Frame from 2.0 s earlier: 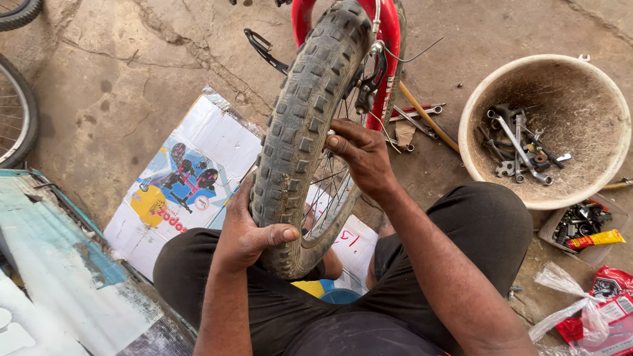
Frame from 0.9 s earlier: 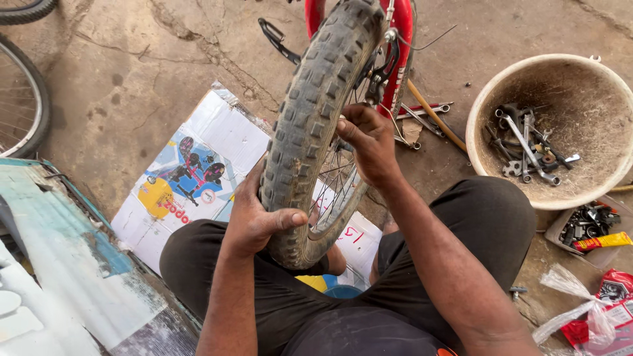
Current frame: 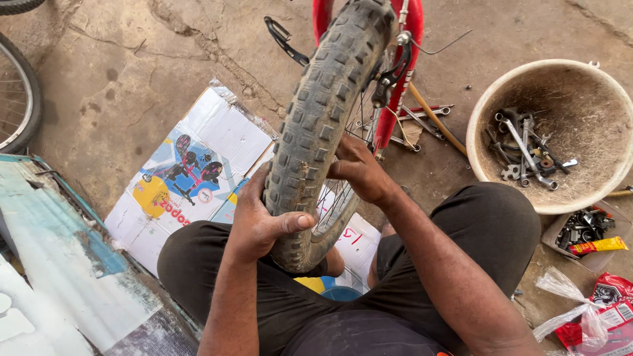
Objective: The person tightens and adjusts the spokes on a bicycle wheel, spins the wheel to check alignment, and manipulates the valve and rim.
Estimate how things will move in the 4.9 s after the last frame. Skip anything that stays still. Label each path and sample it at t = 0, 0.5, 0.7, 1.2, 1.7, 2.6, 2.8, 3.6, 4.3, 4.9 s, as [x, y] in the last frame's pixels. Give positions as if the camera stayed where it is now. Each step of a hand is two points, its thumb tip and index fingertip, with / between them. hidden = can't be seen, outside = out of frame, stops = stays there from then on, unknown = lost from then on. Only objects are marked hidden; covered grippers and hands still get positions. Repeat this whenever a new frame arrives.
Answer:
left hand: [312, 221]/[298, 167] [316, 221]/[297, 162] [316, 219]/[296, 161] [314, 214]/[294, 161] [315, 216]/[297, 163] [318, 195]/[306, 160] [316, 193]/[307, 159] [289, 180]/[308, 187] [299, 199]/[305, 191] [299, 193]/[311, 190]
right hand: [325, 169]/[310, 138] [316, 153]/[327, 135] [312, 144]/[321, 131] [332, 164]/[325, 140] [317, 149]/[336, 143] [322, 187]/[325, 180] [319, 185]/[317, 172] [317, 208]/[309, 197] [333, 193]/[330, 188] [335, 193]/[337, 184]

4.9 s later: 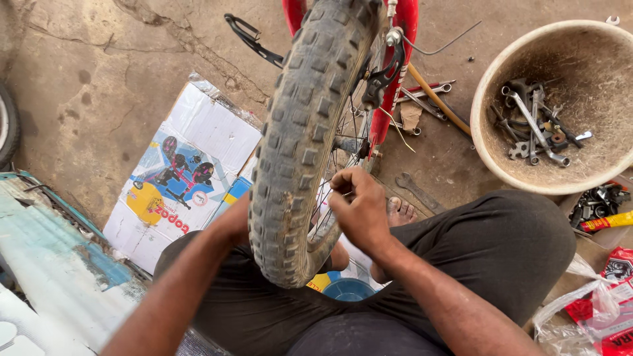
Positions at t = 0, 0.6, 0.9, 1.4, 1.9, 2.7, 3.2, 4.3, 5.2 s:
fat-tire bicycle wheel: [312, 146] [311, 142] [312, 143] [314, 139] [312, 140] [316, 146] [318, 153] [329, 138] [327, 159]
red bicycle frame with fork: [404, 44] [404, 44] [404, 44] [404, 44] [404, 44] [404, 44] [404, 44] [404, 44] outside
left hand: [295, 198]/[309, 191] [305, 186]/[315, 180] [297, 188]/[307, 175] [327, 200]/[328, 194] [325, 203]/[324, 200] [326, 221]/[317, 217] [300, 211]/[317, 198] [308, 191]/[320, 180] [349, 136]/[280, 94]
right hand: [334, 194]/[336, 183] [333, 179]/[336, 173] [335, 176]/[339, 172] [337, 180]/[341, 174] [336, 182]/[340, 177] [328, 189]/[340, 186] [329, 188]/[340, 186] [343, 191]/[338, 164] [373, 97]/[378, 86]

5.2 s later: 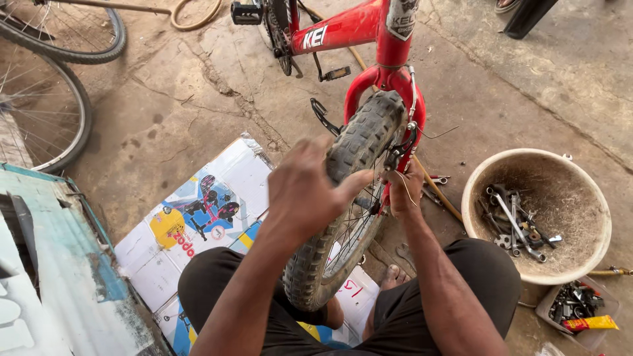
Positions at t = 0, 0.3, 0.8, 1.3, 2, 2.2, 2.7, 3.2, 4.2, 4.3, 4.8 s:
left hand: [371, 177]/[329, 143] [357, 204]/[317, 168] [264, 312]/[265, 297] [264, 301]/[257, 284] [258, 298]/[255, 279] [260, 299]/[255, 279] [263, 296]/[258, 277] [265, 294]/[260, 277] [280, 301]/[269, 274] [294, 311]/[275, 272] [302, 313]/[274, 268]

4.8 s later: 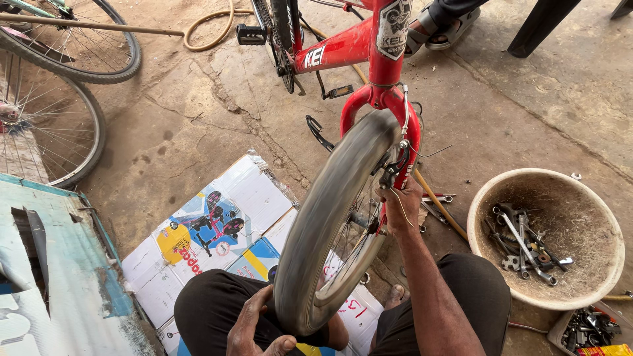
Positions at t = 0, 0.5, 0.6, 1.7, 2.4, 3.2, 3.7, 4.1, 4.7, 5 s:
fat-tire bicycle wheel: [336, 222] [336, 219] [335, 222] [340, 218] [338, 212] [333, 213] [331, 208] stops
red bicycle frame with fork: [383, 69] [383, 68] [382, 72] [380, 73] [385, 67] [379, 70] [397, 117] [401, 142] stops
round metal spoke key: [364, 279] [364, 279] [364, 279] [364, 279] [364, 279] [364, 279] [364, 279] [364, 279] [354, 274] [400, 238]
left hand: [292, 333]/[266, 285] [296, 331]/[279, 304] [296, 329]/[277, 302] [341, 223]/[305, 181] [308, 310]/[278, 277] [300, 318]/[268, 283] [311, 269]/[276, 213] [302, 246]/[311, 201] [304, 247]/[319, 203] [292, 252]/[313, 220]
right hand: [380, 189]/[386, 185] [379, 187]/[386, 185] [379, 187]/[386, 184] [376, 188]/[383, 184] [380, 181]/[387, 178] [377, 183]/[381, 179] [377, 186]/[384, 176] [384, 242]/[378, 246] [358, 283]/[356, 278] [408, 233]/[407, 232]

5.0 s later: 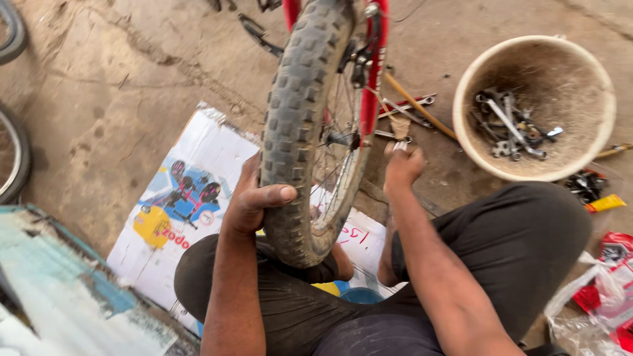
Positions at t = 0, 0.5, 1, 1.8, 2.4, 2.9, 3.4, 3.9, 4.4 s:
fat-tire bicycle wheel: [315, 136] [311, 131] [313, 123] [309, 125] [313, 122] [319, 122] [319, 119] [311, 123] [315, 123]
round metal spoke key: [400, 147] [383, 155] [355, 114] [323, 116] [338, 120] [345, 131] [353, 119] [337, 124] [340, 133]
left hand: [288, 191]/[302, 152] [283, 185]/[286, 135] [284, 185]/[290, 138] [279, 186]/[285, 142] [277, 185]/[284, 139] [280, 184]/[291, 141] [278, 179]/[286, 136] [272, 182]/[286, 139] [276, 182]/[278, 136]
right hand: [401, 144]/[400, 144] [387, 150]/[379, 133] [351, 146]/[351, 131] [329, 150]/[334, 147] [319, 147]/[313, 133] [314, 166]/[303, 146] [312, 155]/[318, 140] [307, 159]/[309, 144] [314, 140]/[302, 140]

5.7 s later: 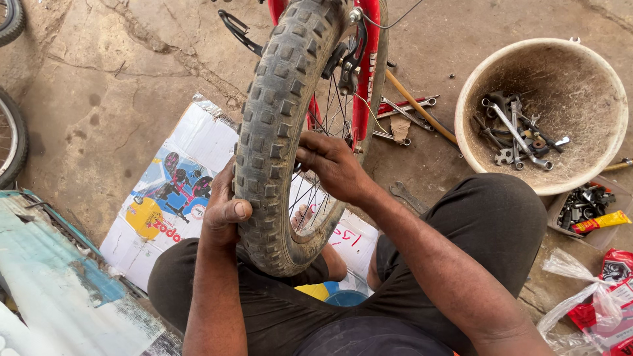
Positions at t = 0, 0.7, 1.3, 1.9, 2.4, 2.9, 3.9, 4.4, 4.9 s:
fat-tire bicycle wheel: [295, 138] [289, 144] [291, 146] [292, 145] [291, 147] [291, 148] [293, 152] stops
right hand: [296, 153]/[288, 155] [300, 160]/[289, 151] [295, 178]/[296, 163] [285, 177]/[295, 166] [292, 176]/[306, 162] [300, 180]/[283, 147] [294, 187]/[285, 158] [292, 160]/[308, 162] [299, 178]/[291, 164]

